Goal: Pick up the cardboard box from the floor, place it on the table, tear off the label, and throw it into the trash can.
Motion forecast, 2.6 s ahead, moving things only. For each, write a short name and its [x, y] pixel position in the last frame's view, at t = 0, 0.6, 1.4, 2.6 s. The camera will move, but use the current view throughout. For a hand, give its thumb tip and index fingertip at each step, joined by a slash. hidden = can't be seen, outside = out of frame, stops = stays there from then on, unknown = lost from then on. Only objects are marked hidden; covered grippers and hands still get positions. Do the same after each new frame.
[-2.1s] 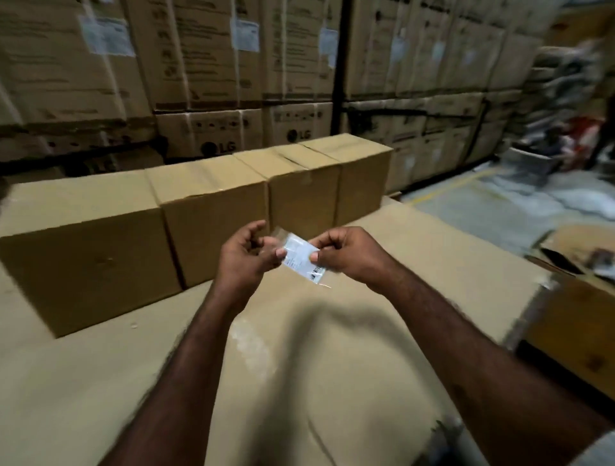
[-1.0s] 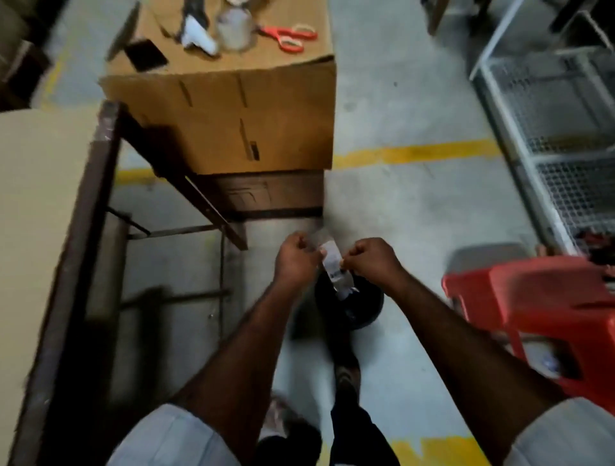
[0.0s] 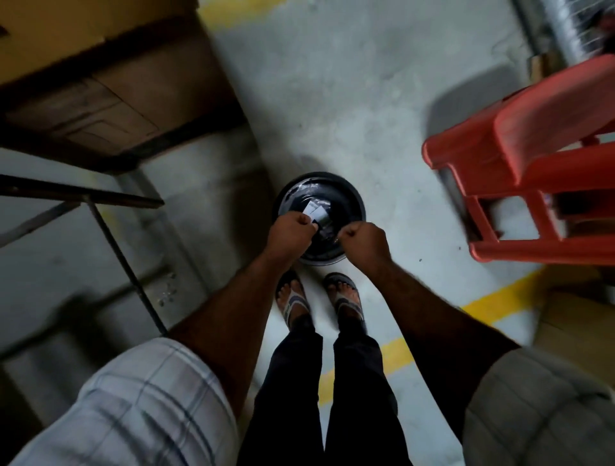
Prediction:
left hand: [317, 226]/[312, 233] outside outside outside
right hand: [345, 233]/[342, 241] outside outside outside

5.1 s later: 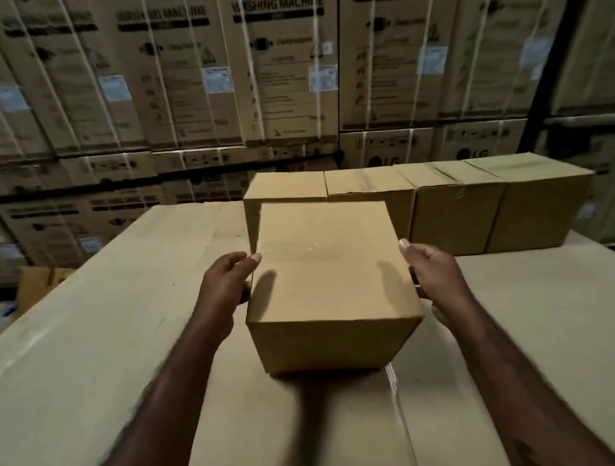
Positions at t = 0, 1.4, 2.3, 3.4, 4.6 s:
plain brown cardboard box: [332, 283] [346, 274] [333, 296] [352, 307] [352, 307]
white barcode label with clear tape: hidden [347, 208] [347, 208] [347, 208] [320, 290]
left hand: [259, 257]/[255, 260] [261, 281]/[268, 267] [277, 263]/[279, 258] [283, 245]/[288, 246] [311, 275]/[279, 242]
right hand: [400, 243]/[397, 251] [416, 223]/[395, 247] [357, 251]/[364, 245] [293, 266]/[283, 251] [301, 267]/[301, 266]

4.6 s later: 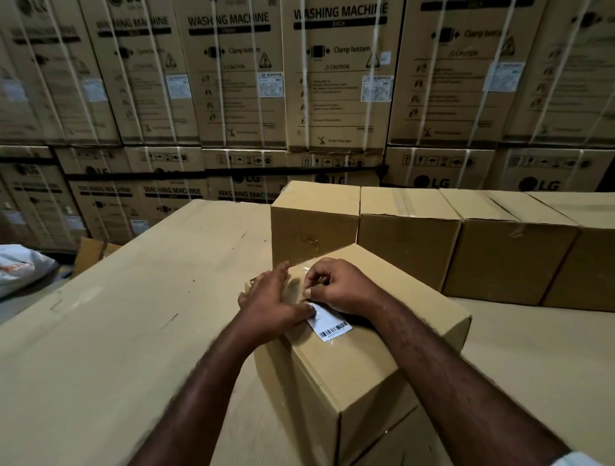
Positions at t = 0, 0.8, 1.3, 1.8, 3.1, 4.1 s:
white barcode label with clear tape: [327, 321] [326, 309] [334, 303] [293, 243] [289, 251] [293, 244]
left hand: [314, 307]/[289, 261] [311, 292]/[305, 303] [326, 281]/[327, 286] [288, 244]/[287, 245] [283, 249]/[283, 255] [282, 246]/[283, 243]
right hand: [307, 294]/[306, 292] [343, 278]/[336, 273] [344, 279]/[339, 283] [333, 338]/[331, 319] [278, 314]/[289, 291] [383, 305]/[407, 271]

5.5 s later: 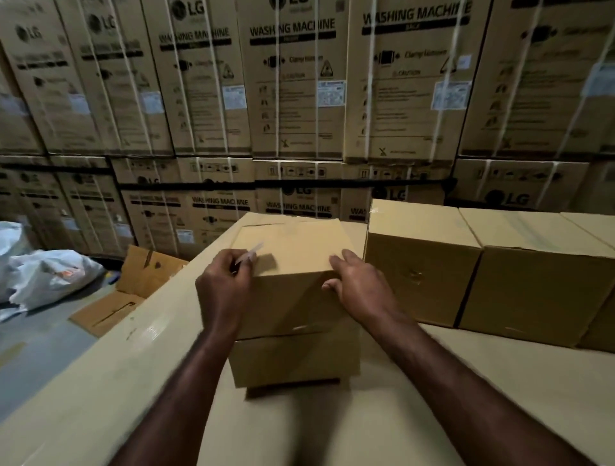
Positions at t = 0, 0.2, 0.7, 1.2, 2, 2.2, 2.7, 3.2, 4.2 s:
plain brown cardboard box: [293, 298] [293, 257] [309, 223] [315, 235] [318, 248] [318, 248] hidden hidden hidden
white barcode label with clear tape: [247, 256] [261, 226] [286, 194] [300, 197] [488, 290] outside hidden hidden hidden
left hand: [252, 254]/[246, 250] [260, 226]/[258, 223] [286, 195]/[285, 195] [298, 198]/[297, 199] [483, 266]/[487, 270] outside unknown
right hand: [327, 279]/[328, 256] [331, 252]/[333, 231] [337, 224]/[345, 212] [340, 233]/[351, 221] [499, 270]/[496, 272] outside unknown

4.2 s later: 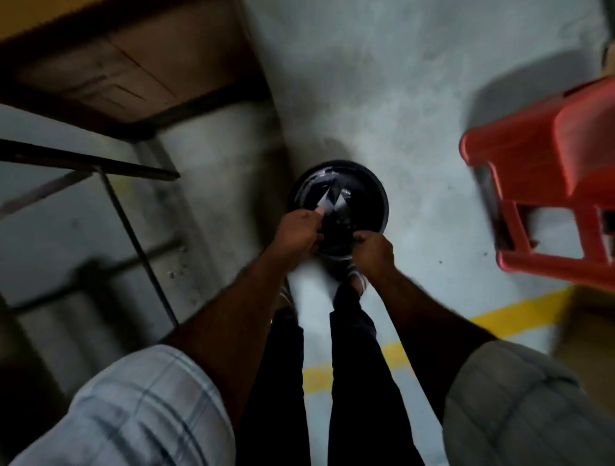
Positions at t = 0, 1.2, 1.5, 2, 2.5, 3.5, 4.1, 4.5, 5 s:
left hand: [322, 210]/[323, 227] outside outside outside outside outside unknown
right hand: [358, 249]/[350, 238] outside outside outside outside outside unknown

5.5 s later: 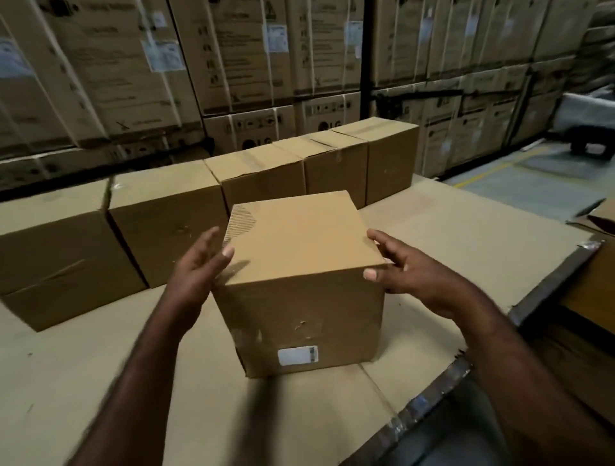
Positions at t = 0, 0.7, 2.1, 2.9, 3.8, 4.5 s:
brown cardboard box with scuffed corner: [300, 281] [292, 308] [252, 308] stops
white barcode label with clear tape: [298, 356] [298, 356] [298, 356] [221, 290] [216, 243] [227, 232]
left hand: [238, 248]/[223, 226] [219, 218]/[213, 218] [226, 287]/[239, 276] [227, 276]/[232, 273] [232, 206]/[234, 211] [262, 221]/[271, 228]
right hand: [362, 273]/[365, 232] [337, 235]/[340, 214] [322, 234]/[320, 225] [296, 238]/[298, 232] [265, 242]/[280, 252] [268, 239]/[273, 253]

